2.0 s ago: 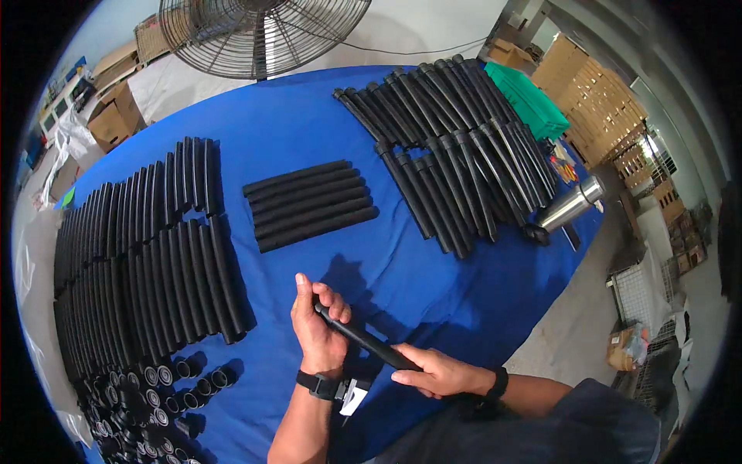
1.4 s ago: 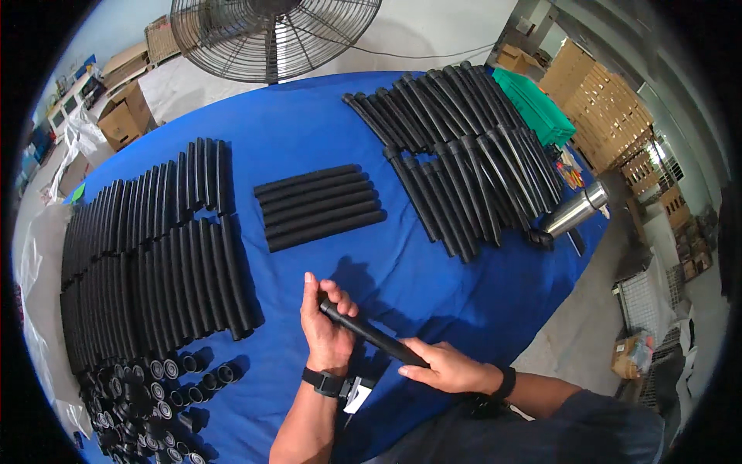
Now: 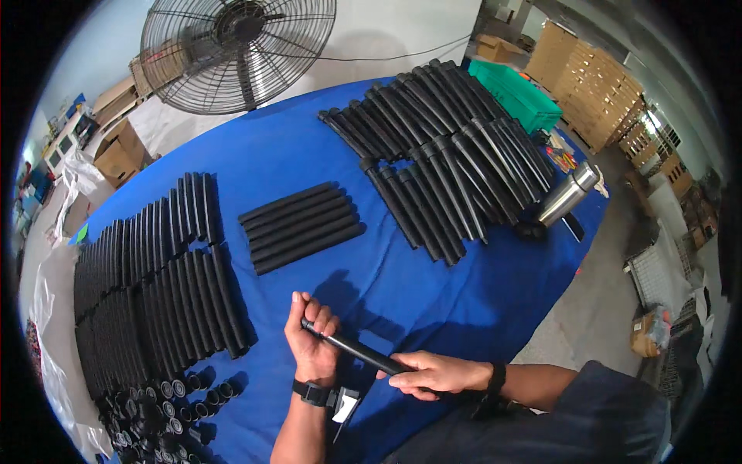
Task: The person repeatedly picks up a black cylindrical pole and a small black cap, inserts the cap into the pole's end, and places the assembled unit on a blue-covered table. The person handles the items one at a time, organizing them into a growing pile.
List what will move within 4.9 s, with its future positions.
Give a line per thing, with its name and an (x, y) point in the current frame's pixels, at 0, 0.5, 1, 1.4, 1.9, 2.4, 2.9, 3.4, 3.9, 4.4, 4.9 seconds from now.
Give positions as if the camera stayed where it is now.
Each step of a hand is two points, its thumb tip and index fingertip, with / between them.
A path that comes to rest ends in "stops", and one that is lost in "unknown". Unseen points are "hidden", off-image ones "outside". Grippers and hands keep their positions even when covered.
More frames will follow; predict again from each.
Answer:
black pole with cap: (366, 354) (378, 345) (396, 341) (393, 211) (385, 111) (386, 116) (386, 114) (385, 116) (387, 116) (395, 114) hidden
left hand: (291, 293)/(304, 299) (314, 291)/(321, 289) (341, 295)/(340, 296) (331, 294)/(350, 278) (354, 304)/(364, 291) (362, 307)/(369, 294) (362, 309)/(368, 297) (363, 310)/(369, 298) (364, 312)/(370, 299) (354, 311)/(362, 300) (353, 302)/(362, 294)
right hand: (391, 381)/(381, 381) (400, 360)/(393, 355) (420, 341)/(420, 362) (435, 228)/(450, 216) (391, 127)/(403, 123) (390, 129)/(403, 129) (390, 130)/(403, 126) (386, 129)/(404, 129) (392, 127)/(405, 127) (418, 115)/(429, 113) (465, 217)/(479, 208)

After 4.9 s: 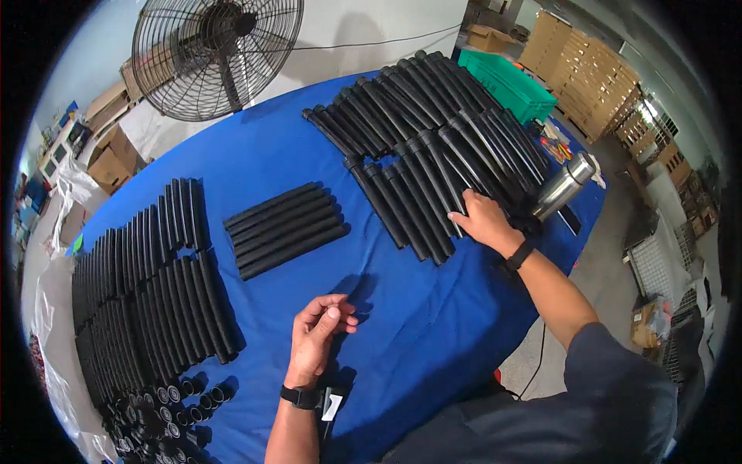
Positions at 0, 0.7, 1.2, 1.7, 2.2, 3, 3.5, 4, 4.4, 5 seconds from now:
black pole with cap: (377, 203) (377, 203) (377, 203) (377, 203) (377, 203) (377, 203) (377, 203) (377, 203) (370, 204) (351, 129)
right hand: (454, 214)/(468, 204) (476, 198)/(487, 185) (452, 215)/(461, 205) (448, 195)/(454, 184) (453, 200)/(458, 195) (451, 226)/(445, 211) (423, 258)/(415, 228) (385, 240)/(386, 211) (379, 223)/(382, 204) (357, 133)/(359, 125)

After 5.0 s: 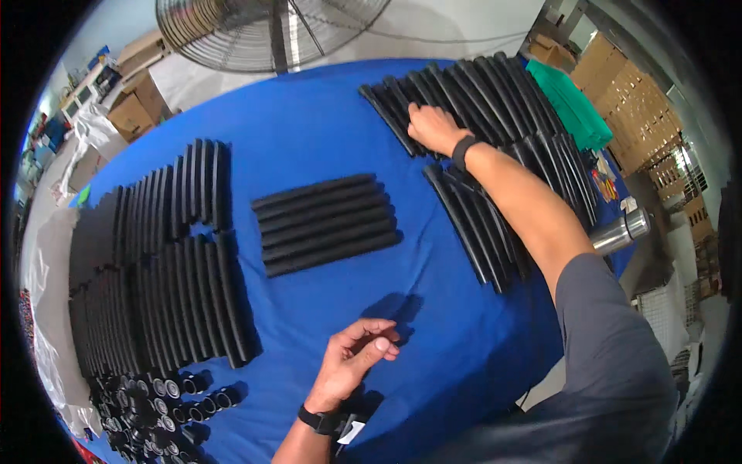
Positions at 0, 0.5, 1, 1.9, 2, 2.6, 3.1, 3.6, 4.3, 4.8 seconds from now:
black cylindrical pole: (332, 254) (332, 254) (332, 254) (332, 254) (332, 254) (333, 283) (398, 341) (390, 342) (435, 368) (434, 382)
small black cap: (225, 398) (225, 398) (225, 398) (225, 398) (225, 398) (225, 398) (241, 391) (264, 381) (390, 395) (380, 408)
left hand: (383, 339)/(391, 325) (385, 337)/(392, 322) (380, 331)/(388, 319) (383, 327)/(391, 317) (383, 327)/(391, 326) (402, 333)/(402, 350) (264, 393)/(252, 374) (272, 372)/(265, 346) (411, 383)/(432, 342) (404, 402)/(435, 362)
right hand: (416, 123)/(419, 114) (409, 127)/(419, 116) (443, 218)/(440, 195) (506, 219)/(507, 202) (488, 247)/(487, 229) (380, 288)/(366, 254) (427, 352)/(424, 333) (407, 352)/(407, 334) (446, 382)/(441, 355) (450, 387)/(448, 360)

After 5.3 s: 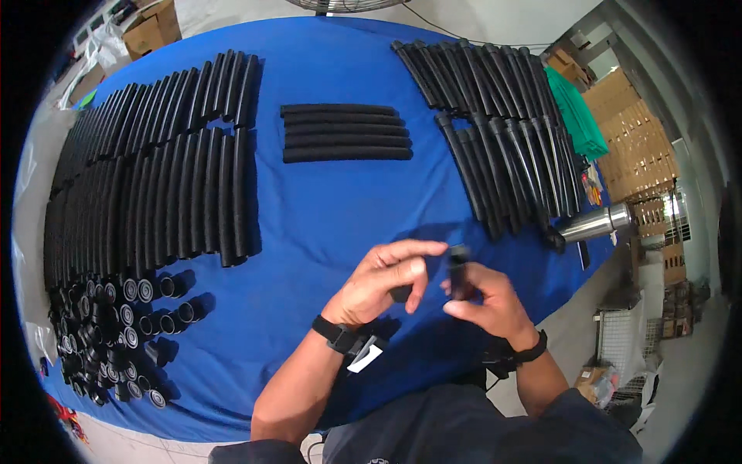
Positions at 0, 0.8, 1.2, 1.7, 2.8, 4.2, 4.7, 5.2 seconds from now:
black cylindrical pole: (459, 278) (437, 267) (455, 291) (448, 288) (449, 277) (395, 300) stops
small black cap: (400, 292) (400, 291) (402, 309) (399, 305) (395, 242) (356, 239) stops
left hand: (421, 266)/(442, 250) (421, 261)/(431, 245) (432, 298)/(452, 266) (431, 289)/(450, 263) (374, 216)/(413, 222) (333, 203)/(367, 222) (346, 207)/(370, 231) (346, 211)/(370, 232)
right hand: (455, 305)/(456, 284) (445, 300)/(459, 255) (452, 303)/(460, 278) (457, 306)/(461, 264) (452, 296)/(454, 283) (418, 319)/(399, 302) (409, 324)/(401, 293) (407, 324)/(410, 285)

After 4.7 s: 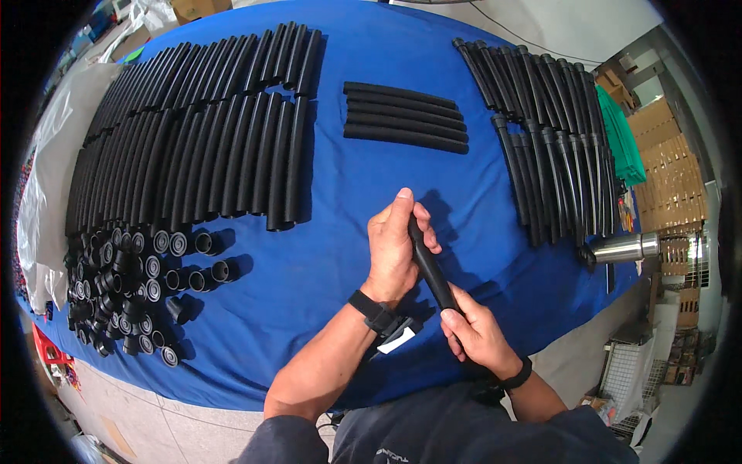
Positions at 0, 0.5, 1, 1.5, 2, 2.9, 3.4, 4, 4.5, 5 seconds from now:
black cylindrical pole: (438, 284) (437, 282) (436, 283) (430, 280) (440, 273) (431, 283) (434, 281) (435, 297) (455, 280) (518, 215)
small black cap: (412, 222) (409, 223) (404, 229) (396, 225) (400, 220) (393, 229) (399, 226) (384, 227) (412, 225) (502, 163)
left hand: (401, 189)/(421, 216) (400, 193)/(421, 217) (379, 181)/(413, 206) (378, 188)/(401, 214) (374, 181)/(406, 197) (378, 182)/(398, 203) (387, 182)/(402, 196) (377, 189)/(394, 200) (439, 221)/(428, 230) (441, 211)/(446, 211)
right hand: (444, 314)/(438, 283) (441, 314)/(449, 276) (451, 328)/(448, 287) (436, 326)/(447, 278) (446, 315)/(459, 271) (440, 326)/(442, 297) (439, 328)/(432, 311) (452, 318)/(432, 321) (467, 315)/(466, 300) (523, 251)/(531, 243)

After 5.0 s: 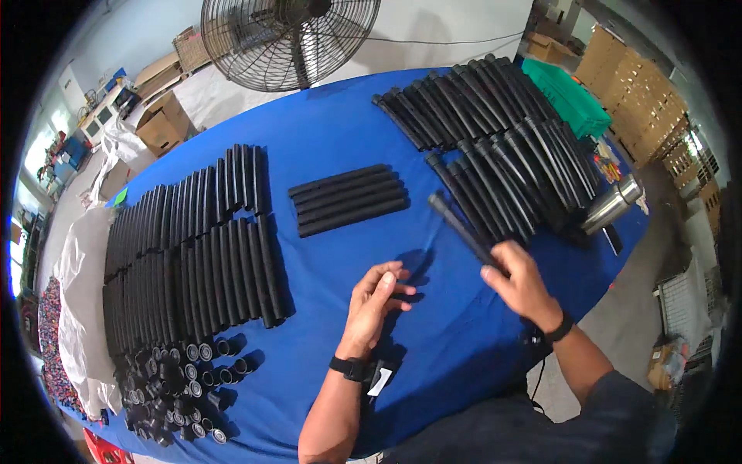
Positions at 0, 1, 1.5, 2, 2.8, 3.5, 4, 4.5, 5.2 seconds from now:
black cylindrical pole: (471, 240) (521, 47) (451, 100) (449, 102) hidden hidden hidden hidden hidden
small black cap: (437, 202) (467, 16) (429, 77) (426, 79) hidden hidden hidden hidden hidden
black pole with cap: (399, 122) (399, 122) (399, 122) (399, 122) (366, 136) (381, 127) stops
left hand: (390, 271)/(402, 266) (399, 277)/(406, 275) (401, 281)/(409, 279) (402, 283)/(410, 279) (402, 283)/(410, 279) (403, 287)/(412, 283) (406, 283)/(413, 278) (402, 284)/(409, 280) (408, 274)/(416, 273)
right hand: (487, 271)/(495, 259) (526, 53)/(542, 63) (448, 108)/(458, 102) (451, 115)/(461, 103) (402, 138)/(412, 121) (381, 138)/(371, 122) (381, 139)/(374, 121) (414, 127)/(412, 108) (377, 211)/(361, 179)

